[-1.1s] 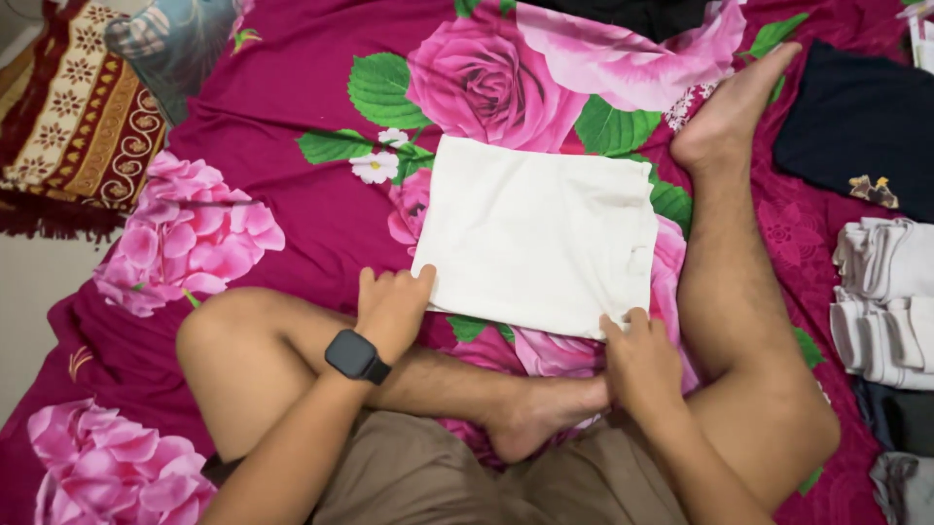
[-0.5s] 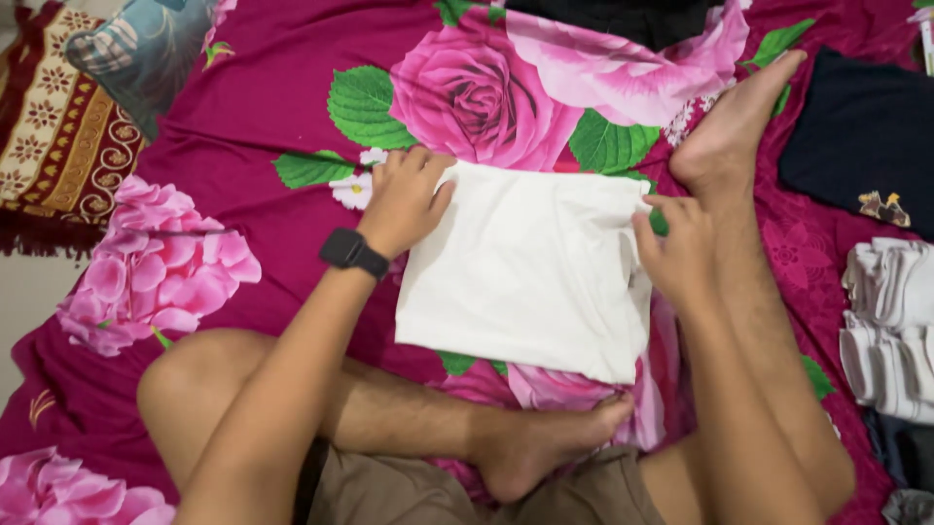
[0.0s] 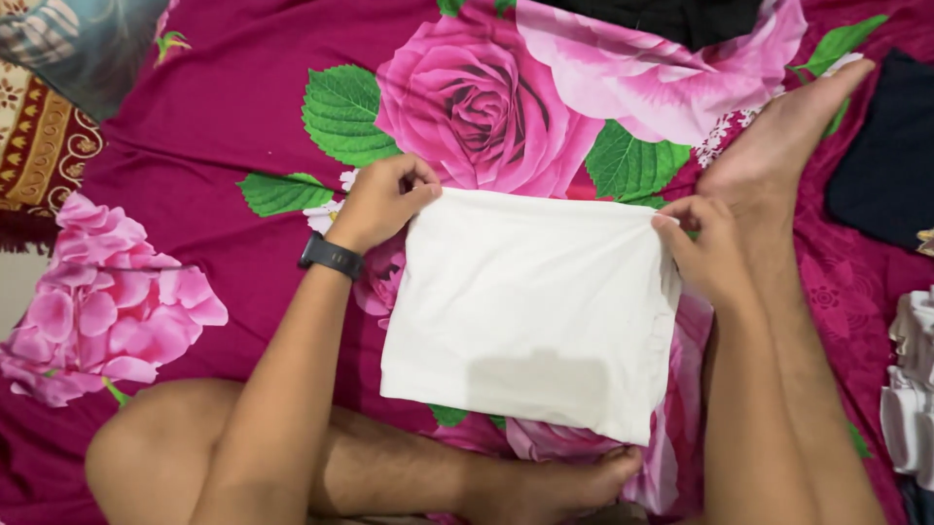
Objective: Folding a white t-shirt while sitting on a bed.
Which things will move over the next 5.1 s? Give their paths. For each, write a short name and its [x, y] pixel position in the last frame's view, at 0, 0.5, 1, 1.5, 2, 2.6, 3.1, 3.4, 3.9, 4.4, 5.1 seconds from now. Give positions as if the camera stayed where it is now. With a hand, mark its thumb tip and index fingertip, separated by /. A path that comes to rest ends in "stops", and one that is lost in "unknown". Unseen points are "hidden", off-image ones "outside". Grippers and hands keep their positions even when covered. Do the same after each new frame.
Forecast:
white t-shirt: [534, 311] [536, 310] [533, 314] [551, 305] [551, 313] [550, 322] [556, 312] [545, 315] [534, 331] [538, 311] [541, 308]
left hand: [439, 191]/[432, 188] [512, 248]/[515, 209] [414, 229]/[386, 186] [468, 321]/[451, 277] [491, 362]/[496, 316] [525, 384]/[520, 336] [476, 373]/[452, 314] [507, 386]/[501, 335] [503, 340]/[495, 295] [515, 269]/[502, 225] [437, 250]/[424, 205]
right hand: [653, 224]/[660, 218] [535, 253]/[546, 217] [625, 271]/[667, 230] [592, 334]/[623, 290] [525, 361]/[552, 315] [535, 383]/[550, 334] [627, 385]/[665, 342] [552, 385]/[578, 336] [537, 339]/[561, 292] [589, 273]/[621, 245] [643, 276]/[669, 241]

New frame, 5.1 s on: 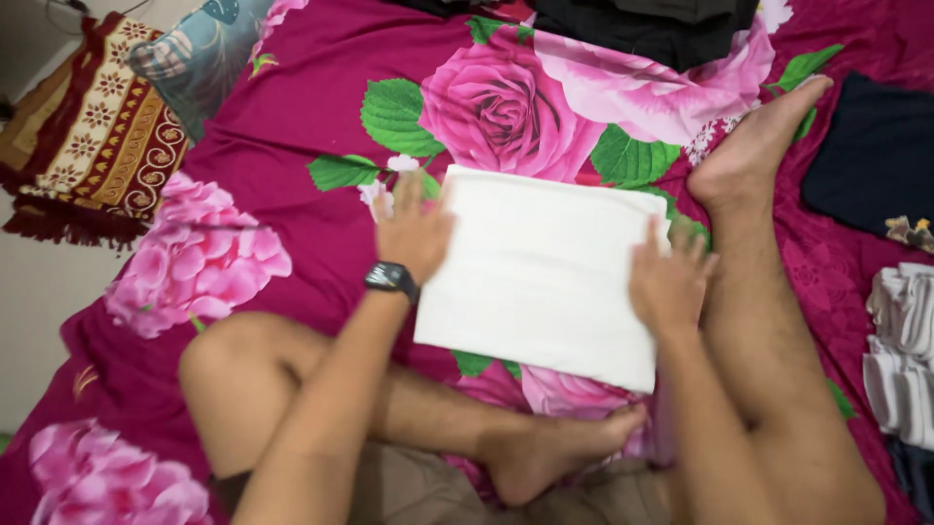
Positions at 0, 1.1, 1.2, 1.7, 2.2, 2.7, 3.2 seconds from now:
white t-shirt: [541, 276] [556, 282] [556, 282] [557, 286] [555, 296] [550, 288] [548, 304]
left hand: [454, 219]/[444, 180] [450, 352]/[457, 291] [428, 331]/[439, 285] [432, 344]/[439, 334] [437, 339]/[444, 324] [456, 320]/[455, 313] [460, 313]/[468, 301]
right hand: [631, 249]/[653, 220] [611, 393]/[639, 332] [617, 403]/[642, 338] [624, 401]/[628, 371] [444, 367]/[463, 325] [480, 317]/[479, 319] [485, 330]/[484, 317]

